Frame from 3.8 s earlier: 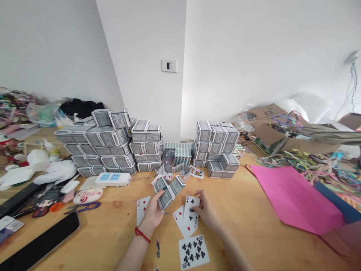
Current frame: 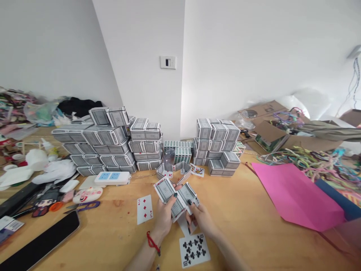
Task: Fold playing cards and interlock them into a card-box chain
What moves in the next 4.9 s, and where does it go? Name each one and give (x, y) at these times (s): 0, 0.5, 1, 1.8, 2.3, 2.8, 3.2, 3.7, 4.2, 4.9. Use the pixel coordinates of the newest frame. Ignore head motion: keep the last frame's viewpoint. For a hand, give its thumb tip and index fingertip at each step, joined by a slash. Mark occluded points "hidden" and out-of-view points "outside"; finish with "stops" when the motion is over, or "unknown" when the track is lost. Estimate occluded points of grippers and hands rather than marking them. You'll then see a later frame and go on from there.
folded playing-card chain: (175, 199) (198, 202) (195, 207) (182, 210) (181, 210) stops
two of clubs card: (193, 202) hidden hidden (197, 193) (196, 194) (196, 194) (196, 196) stops
left hand: (178, 196)/(176, 186) (186, 222)/(191, 196) (181, 204)/(189, 195) (179, 198)/(178, 197) (178, 198)/(178, 196) (179, 198)/(179, 197) (181, 199)/(180, 201) (180, 199)/(179, 202) (181, 200)/(179, 198) (181, 200)/(181, 198)
right hand: (189, 201)/(190, 221) (199, 196)/(199, 200) (196, 198)/(194, 202) (195, 197)/(192, 197) (194, 196)/(192, 199) (193, 197)/(191, 199) (194, 196)/(191, 203) (195, 196)/(193, 203) (193, 197)/(187, 198) (194, 197)/(196, 202)

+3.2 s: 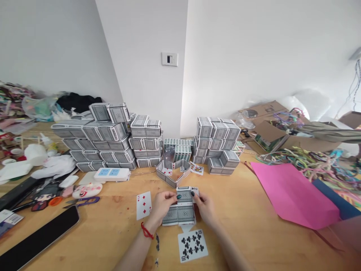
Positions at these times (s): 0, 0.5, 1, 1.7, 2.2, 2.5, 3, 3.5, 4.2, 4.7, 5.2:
right hand: (193, 193)/(191, 200) (194, 193)/(192, 200) (192, 194)/(187, 195) (193, 194)/(195, 199) (193, 194)/(192, 196) (192, 195)/(188, 196) (191, 195)/(188, 195) (191, 196)/(187, 196) (188, 200)/(187, 195) (196, 198)/(192, 199) (191, 205)/(187, 204)

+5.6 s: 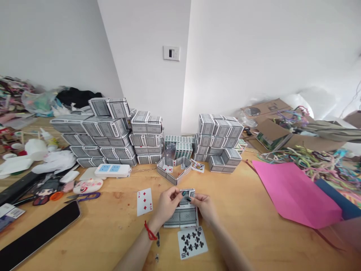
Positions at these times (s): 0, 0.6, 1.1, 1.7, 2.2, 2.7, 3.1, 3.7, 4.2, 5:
folded playing-card chain: (182, 212) (181, 213) (185, 216) (184, 213) (183, 211) (184, 210) (184, 196) (191, 202) (189, 199) (170, 173)
two of clubs card: hidden hidden hidden hidden (193, 190) (191, 189) (178, 177) hidden hidden (158, 182)
ten of clubs card: (192, 242) (192, 242) (192, 242) (192, 242) (192, 242) (192, 242) (192, 242) (192, 242) (192, 242) (193, 234)
left hand: (184, 194)/(181, 199) (184, 195)/(175, 203) (186, 196)/(181, 206) (182, 195)/(180, 205) (181, 192)/(183, 196) (182, 195)/(181, 197) (174, 188)/(172, 183) (178, 195)/(180, 189) (179, 196)/(180, 191) (167, 186)/(160, 169)
right hand: (188, 198)/(186, 200) (190, 193)/(187, 202) (193, 193)/(190, 200) (190, 196)/(188, 200) (193, 193)/(190, 197) (194, 191)/(188, 194) (196, 191)/(191, 186) (197, 190)/(192, 185) (204, 186)/(191, 189) (194, 220)/(189, 202)

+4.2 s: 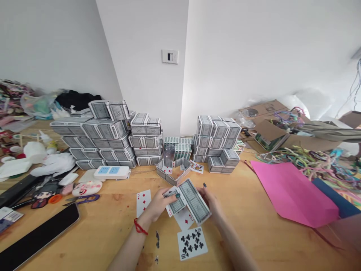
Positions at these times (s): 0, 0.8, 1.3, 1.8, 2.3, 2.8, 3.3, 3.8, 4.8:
folded playing-card chain: (188, 200) (169, 174) (167, 173) (165, 172) (165, 172) (168, 174) (170, 177) (175, 180) (183, 191)
ten of clubs card: (192, 243) (193, 235) (193, 232) (196, 228) (195, 223) (195, 220) (196, 221) (198, 193) (202, 190)
left hand: (178, 197)/(179, 192) (166, 187)/(159, 170) (164, 186)/(159, 173) (162, 184)/(159, 175) (162, 184)/(159, 176) (164, 185)/(161, 176) (167, 186)/(164, 176) (171, 188)/(169, 178) (175, 194)/(175, 178)
right hand: (203, 186)/(190, 190) (194, 221)/(189, 203) (194, 233)/(192, 205) (199, 217)/(196, 213) (198, 236)/(195, 212) (200, 228)/(195, 208) (205, 220)/(199, 213) (195, 193)/(194, 195) (198, 190)/(194, 190)

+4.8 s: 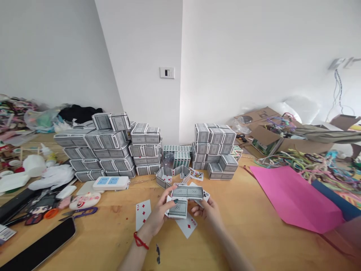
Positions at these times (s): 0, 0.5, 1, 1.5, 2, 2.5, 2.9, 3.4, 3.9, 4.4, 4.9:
folded playing-card chain: (183, 199) (176, 191) (176, 190) (174, 188) (176, 192) (180, 194) (181, 195) stops
ten of clubs card: (202, 196) (196, 196) (191, 199) (189, 201) (189, 203) (189, 204) (189, 206) (190, 207) (191, 206) (192, 204) (194, 203)
left hand: (175, 202)/(175, 185) (171, 196)/(168, 184) (170, 193)/(167, 182) (168, 192)/(166, 182) (169, 192)/(167, 182) (172, 194)/(174, 189) (173, 195)/(175, 188) (175, 195)/(175, 189) (175, 195)/(175, 187) (180, 200)/(178, 189) (181, 201)/(179, 187)
right hand: (198, 197)/(195, 198) (199, 199)/(196, 201) (194, 202)/(194, 206) (191, 204)/(191, 210) (190, 205)/(193, 211) (189, 208)/(190, 211) (187, 208)/(190, 213) (188, 207)/(187, 212) (190, 205)/(190, 212) (190, 204)/(191, 211) (194, 202)/(197, 209)

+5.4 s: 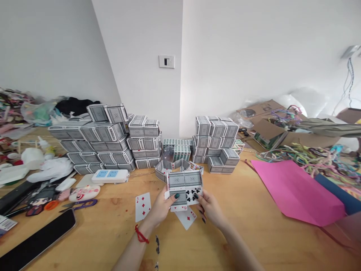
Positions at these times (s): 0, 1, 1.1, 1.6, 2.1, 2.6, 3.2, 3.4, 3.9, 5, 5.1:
folded playing-card chain: (182, 187) (183, 190) (183, 189) (180, 184) (171, 180) (172, 181) (173, 181) (173, 182) (175, 184) (182, 190) (183, 190)
left hand: (179, 194)/(178, 182) (180, 196)/(179, 184) (180, 196)/(179, 184) (175, 190)/(174, 180) (171, 192)/(169, 182) (172, 192)/(169, 182) (172, 191)/(170, 182) (172, 192)/(170, 183) (173, 192)/(172, 182) (178, 195)/(176, 184) (179, 196)/(177, 185)
right hand: (196, 194)/(197, 200) (189, 198)/(192, 204) (189, 198)/(192, 203) (199, 192)/(202, 202) (198, 195)/(198, 206) (198, 194)/(198, 204) (195, 193)/(195, 201) (193, 194)/(194, 202) (193, 196)/(195, 202) (188, 199)/(192, 207) (188, 200)/(191, 207)

